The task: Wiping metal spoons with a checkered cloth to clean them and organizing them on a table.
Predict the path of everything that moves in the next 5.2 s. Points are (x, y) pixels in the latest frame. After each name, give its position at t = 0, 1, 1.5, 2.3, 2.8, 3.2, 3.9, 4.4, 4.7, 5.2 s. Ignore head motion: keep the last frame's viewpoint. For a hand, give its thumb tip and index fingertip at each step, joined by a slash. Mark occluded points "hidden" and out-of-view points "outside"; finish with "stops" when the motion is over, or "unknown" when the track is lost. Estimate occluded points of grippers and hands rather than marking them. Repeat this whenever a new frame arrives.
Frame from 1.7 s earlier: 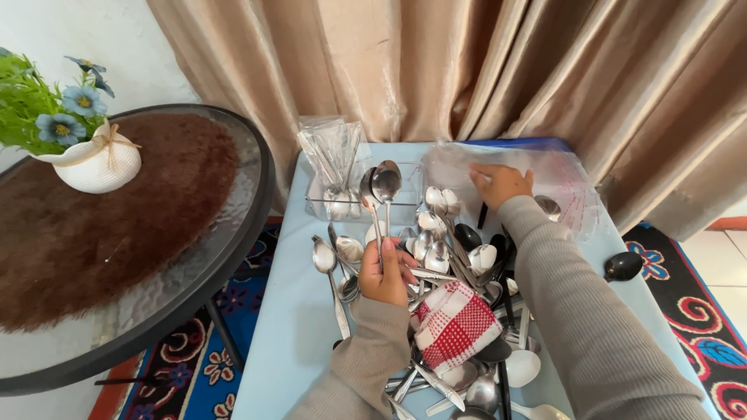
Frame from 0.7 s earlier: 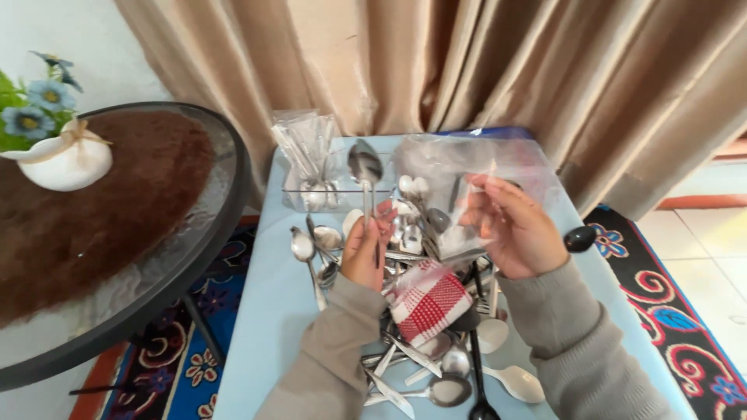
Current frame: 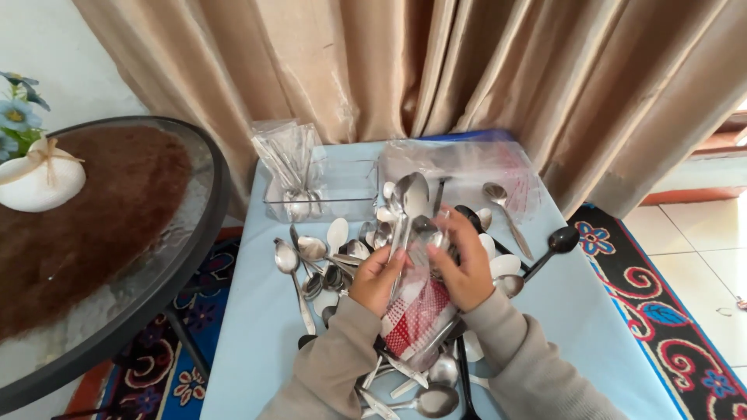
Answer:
pair of metal spoons: (404, 226) (476, 228) (431, 250) (427, 259) (445, 240) (435, 250) (429, 249) (392, 280) (395, 276) (403, 271)
clear plastic bag: (425, 280) (365, 216) (374, 229) (384, 251) (395, 246) (390, 254) (354, 233) (337, 225) (337, 226) (357, 231)
left hand: (401, 249)/(409, 261) (374, 246)/(350, 227) (372, 242)/(356, 229) (368, 236)/(363, 209) (372, 245)/(359, 236) (381, 243)/(399, 233) (329, 226)/(343, 215) (311, 225)/(329, 210) (309, 227)/(329, 208) (345, 236)/(362, 216)
right hand: (427, 246)/(433, 219) (467, 225)/(449, 240) (423, 257)/(416, 273) (418, 266)/(412, 283) (437, 246)/(423, 264) (426, 258)/(419, 276) (424, 256)/(406, 266) (395, 288)/(389, 286) (399, 286)/(394, 282) (400, 278)/(400, 289)

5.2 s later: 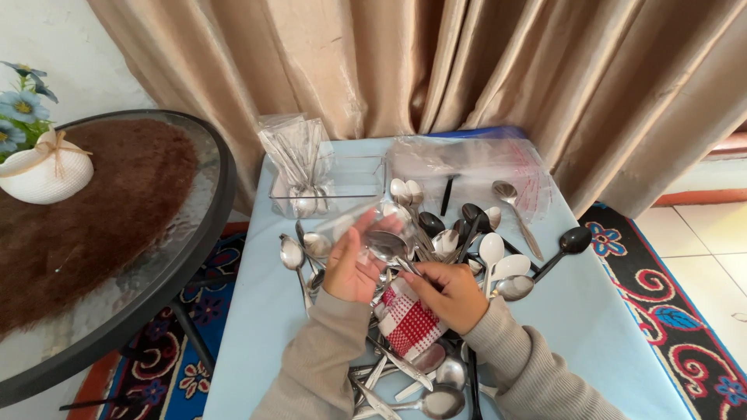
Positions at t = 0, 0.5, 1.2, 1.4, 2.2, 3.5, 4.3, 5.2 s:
pair of metal spoons: (409, 267) (411, 258) (406, 263) (404, 267) (411, 255) (378, 235) (384, 233) (389, 234)
clear plastic bag: (362, 226) (375, 229) (335, 213) (337, 213) (376, 232) (365, 226) (375, 227) (383, 229)
left hand: (350, 231)/(368, 211) (388, 240)/(384, 213) (344, 224)/(343, 204) (343, 223)/(341, 203) (384, 235)/(387, 245) (382, 238)/(383, 232) (381, 236)/(383, 225) (394, 244)/(397, 226)
right hand: (406, 274)/(405, 285) (413, 266)/(411, 280) (408, 273)/(409, 288) (408, 279)/(410, 294) (414, 262)/(405, 272) (427, 255)/(418, 253) (439, 245)/(434, 238) (421, 269)/(426, 234)

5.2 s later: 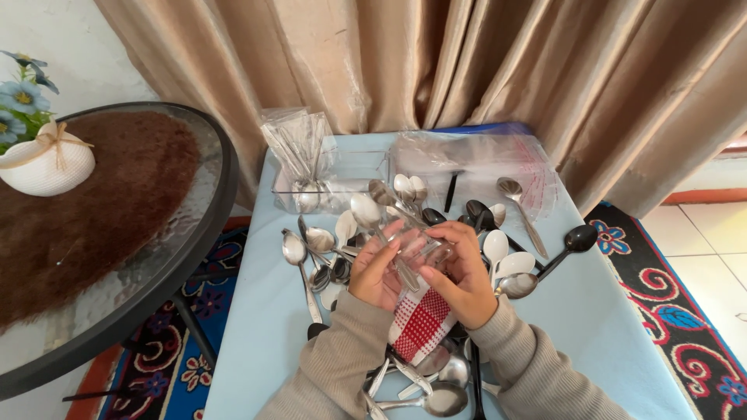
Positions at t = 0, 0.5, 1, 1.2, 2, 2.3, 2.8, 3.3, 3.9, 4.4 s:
pair of metal spoons: (392, 230) (396, 231) (387, 218) (416, 236) (451, 306) (455, 293) (427, 264) (417, 295) (422, 293) (427, 300)
clear plastic bag: (386, 225) (390, 225) (381, 216) (413, 232) (446, 309) (449, 299) (428, 276) (417, 271) (424, 259) (432, 266)
left hand: (397, 240)/(400, 222) (407, 247)/(404, 222) (425, 258)/(415, 236) (443, 270)/(439, 244) (424, 285)/(448, 307) (445, 299)/(441, 286) (431, 266)/(418, 260) (408, 246)/(397, 241) (401, 244)/(394, 235) (422, 261)/(414, 251)
right hand: (424, 266)/(430, 231) (422, 267)/(430, 230) (430, 259)/(433, 221) (445, 247)/(447, 222) (475, 265)/(458, 228) (512, 219)/(480, 198) (432, 256)/(427, 235) (432, 265)/(427, 243) (450, 250)/(456, 219) (446, 261)/(463, 210)

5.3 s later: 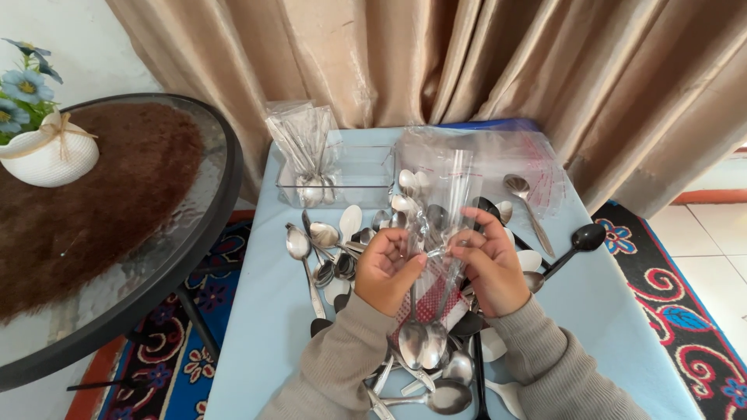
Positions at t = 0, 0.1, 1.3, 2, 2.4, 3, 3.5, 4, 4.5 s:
pair of metal spoons: (427, 299) (428, 298) (427, 294) (426, 298) (426, 299) (414, 295) (424, 259) (380, 148) (336, 141)
clear plastic bag: (435, 261) (436, 259) (427, 267) (426, 279) (427, 288) (416, 287) (428, 249) (382, 138) (339, 132)
left hand: (425, 256)/(410, 238) (424, 256)/(410, 236) (395, 236)/(396, 232) (398, 239)/(398, 244) (402, 240)/(403, 239) (379, 226)/(380, 224) (407, 233)/(403, 224) (366, 141)/(363, 137) (322, 133)/(319, 134)
right hand: (455, 248)/(465, 210) (459, 245)/(469, 209) (468, 236)/(471, 229) (453, 240)/(452, 224) (455, 235)/(451, 237) (434, 267)/(435, 268) (449, 237)/(451, 230) (399, 144)/(406, 147) (345, 132)/(349, 128)

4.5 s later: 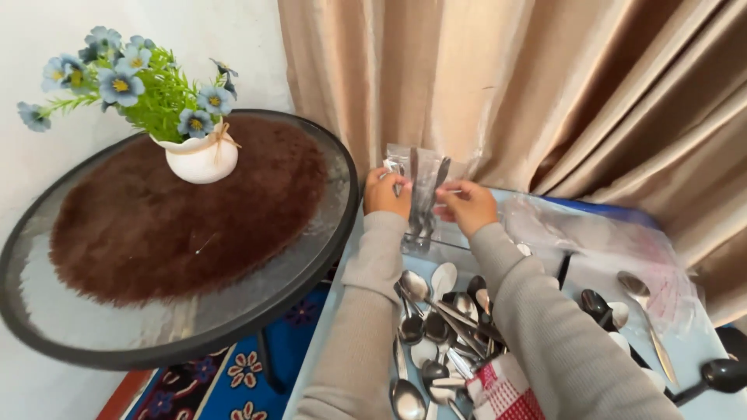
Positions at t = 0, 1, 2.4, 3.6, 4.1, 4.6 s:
pair of metal spoons: (425, 198) (403, 203) (429, 223) stops
clear plastic bag: (430, 190) (404, 191) (430, 204) stops
red and white checkered cloth: (504, 391) (504, 391) (504, 391) (530, 400) (548, 363) (546, 343)
left hand: (409, 186)/(405, 186) (389, 196)/(381, 171) (443, 202)/(411, 147) (506, 331)/(498, 324) (541, 348)/(536, 327) (550, 353)/(538, 322)
right hand: (437, 192)/(440, 188) (407, 215)/(416, 212) (508, 258)/(500, 242) (540, 384)/(534, 342) (580, 345)/(583, 315) (587, 348)/(600, 298)

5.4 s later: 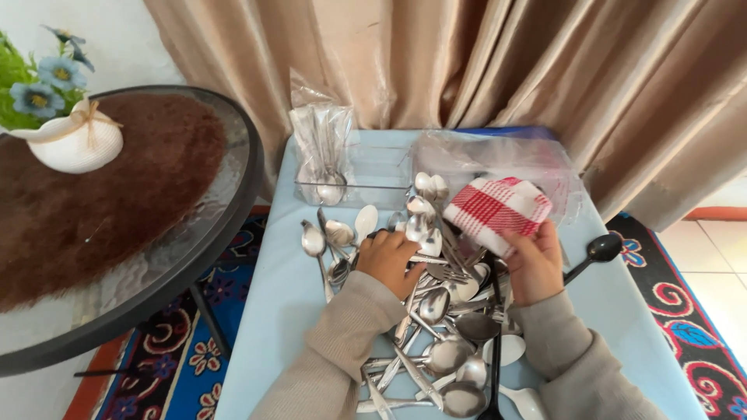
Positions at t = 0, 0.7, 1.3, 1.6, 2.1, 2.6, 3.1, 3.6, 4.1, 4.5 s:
red and white checkered cloth: (497, 213) (500, 214) (488, 219) (483, 222) (479, 223) (475, 223) stops
left hand: (422, 267)/(416, 252) (420, 260)/(414, 261) (433, 273)/(440, 246) (434, 273)/(433, 259) (440, 276)/(440, 256) (434, 262)/(431, 238) (422, 256)/(404, 217) (402, 235)/(401, 214) (376, 214)/(372, 203) (445, 257)/(445, 237)
right hand: (504, 229)/(522, 209) (506, 233)/(526, 210) (495, 237)/(515, 213) (493, 239)/(511, 214) (487, 240)/(505, 213) (484, 241)/(502, 212) (483, 241)/(501, 212) (482, 242)/(499, 212) stops

